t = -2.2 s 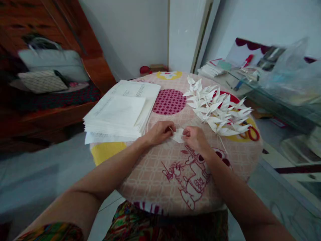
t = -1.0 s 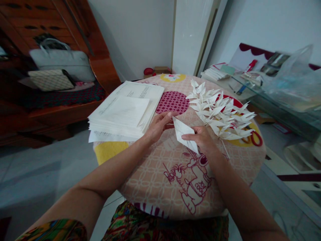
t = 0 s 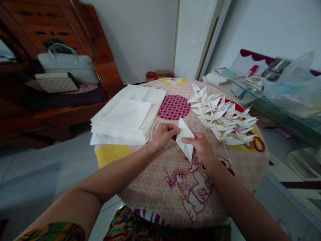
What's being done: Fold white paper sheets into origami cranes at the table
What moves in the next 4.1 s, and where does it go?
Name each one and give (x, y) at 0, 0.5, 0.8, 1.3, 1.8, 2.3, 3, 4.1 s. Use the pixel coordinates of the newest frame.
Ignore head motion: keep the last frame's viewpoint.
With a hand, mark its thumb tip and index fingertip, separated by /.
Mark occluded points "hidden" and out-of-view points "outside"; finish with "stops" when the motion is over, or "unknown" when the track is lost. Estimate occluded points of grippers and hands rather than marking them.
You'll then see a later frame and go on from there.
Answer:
left hand: (182, 130)/(178, 136) (184, 129)/(178, 136) (185, 132)/(177, 138) (182, 133)/(177, 134) (180, 135)/(176, 133) (176, 137)/(181, 131) (177, 146)/(180, 145) (175, 143)/(176, 145)
right hand: (181, 141)/(182, 137) (181, 139)/(182, 138) (182, 138)/(182, 138) (187, 134)/(188, 138) (182, 148)/(187, 155) (183, 146)/(181, 149) (183, 145)/(183, 150) (181, 143)/(183, 150)

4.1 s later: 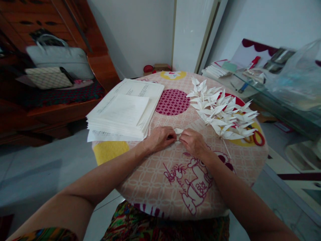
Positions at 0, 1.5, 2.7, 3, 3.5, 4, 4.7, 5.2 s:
left hand: (174, 139)/(175, 141) (172, 137)/(170, 139) (172, 136)/(173, 136) (175, 140)/(178, 142) (174, 141)/(178, 143) (171, 138)/(176, 140) (171, 136)/(170, 136) (171, 136)/(170, 136)
right hand: (180, 139)/(182, 145) (183, 137)/(182, 141) (184, 136)/(183, 138) (184, 136)/(184, 138) (189, 136)/(188, 139) (181, 137)/(176, 138) stops

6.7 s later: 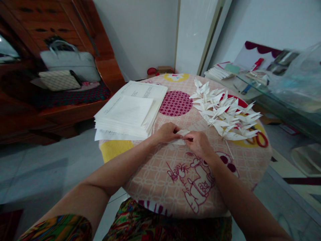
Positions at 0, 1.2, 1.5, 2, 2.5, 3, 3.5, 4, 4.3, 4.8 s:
partly folded white origami paper: (181, 137) (183, 133) (181, 133) (181, 134) (180, 133) (180, 129) (178, 126) (183, 129) stops
left hand: (181, 137)/(178, 139) (186, 134)/(183, 136) (184, 134)/(182, 136) (184, 135)/(182, 136) (184, 133)/(180, 135) (182, 129)/(180, 131) (181, 126)/(180, 127) (186, 129)/(182, 134) (185, 127)/(180, 136) (186, 130)/(179, 131)
right hand: (186, 140)/(181, 141) (185, 133)/(186, 138) (184, 132)/(184, 138) (184, 132)/(186, 138) (181, 135)/(180, 137) (181, 136)/(180, 139) (184, 130)/(182, 133) (185, 130)/(185, 132) (184, 130)/(185, 134) (184, 132)/(193, 139)

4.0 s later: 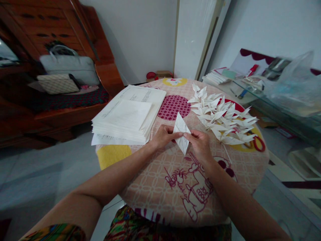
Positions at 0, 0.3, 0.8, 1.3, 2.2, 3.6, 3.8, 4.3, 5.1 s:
partly folded white origami paper: (182, 134) (183, 134) (184, 134) (179, 131) (178, 147) (179, 146) stops
left hand: (184, 134)/(180, 138) (183, 132)/(179, 140) (185, 135)/(177, 135) (172, 125)/(171, 120) (172, 148)/(176, 150) (173, 147)/(171, 150) (173, 146)/(172, 149) (173, 147)/(172, 148) (173, 150)/(178, 152)
right hand: (184, 134)/(184, 136) (182, 135)/(183, 138) (183, 136)/(191, 143) (188, 136)/(187, 143) (180, 155)/(183, 158) (183, 149)/(184, 152) (183, 149)/(185, 151) (183, 148)/(183, 150) (185, 150)/(185, 151)

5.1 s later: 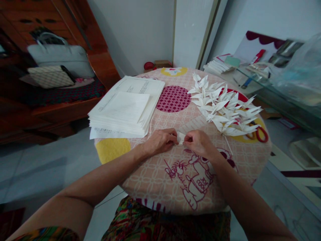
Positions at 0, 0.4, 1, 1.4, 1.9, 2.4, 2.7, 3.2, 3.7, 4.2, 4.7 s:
partly folded white origami paper: (180, 138) (180, 138) (178, 138) (178, 138) (178, 137) (179, 138) (179, 137) (181, 134) (178, 127) (176, 127) (180, 130)
left hand: (172, 142)/(178, 145) (171, 142)/(177, 145) (170, 142)/(178, 145) (170, 144)/(175, 149) (166, 145)/(170, 150) (174, 142)/(173, 142) (174, 141)/(177, 132) (171, 121)/(165, 110) (180, 130)/(176, 133) (176, 126)/(171, 133) (180, 128)/(175, 133)
right hand: (185, 142)/(185, 144) (184, 142)/(183, 142) (183, 141)/(180, 142) (181, 142)/(179, 142) (185, 142)/(182, 142) (181, 134)/(179, 131) (179, 135)/(177, 134) (183, 129)/(184, 128) (182, 127)/(185, 126) (177, 129)/(179, 129) (176, 132)/(176, 132)

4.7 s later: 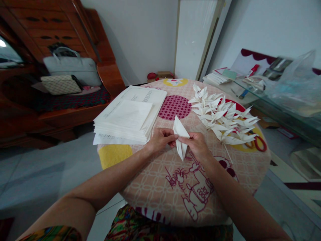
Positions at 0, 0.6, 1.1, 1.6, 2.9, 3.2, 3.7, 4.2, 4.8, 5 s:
partly folded white origami paper: (181, 137) (179, 140) (182, 137) (179, 137) (178, 146) stops
left hand: (181, 136)/(177, 141) (175, 133)/(171, 139) (182, 137)/(176, 140) (180, 137)/(176, 140) (175, 145)/(177, 147) (175, 150)/(178, 148) (176, 151)/(176, 153) (174, 148)/(173, 150) stops
right hand: (178, 139)/(177, 139) (176, 141)/(177, 143) (178, 138)/(179, 139) (179, 137)/(180, 139) (182, 147)/(178, 149) (182, 152)/(179, 151) (182, 151)/(182, 155) (183, 148)/(183, 153) stops

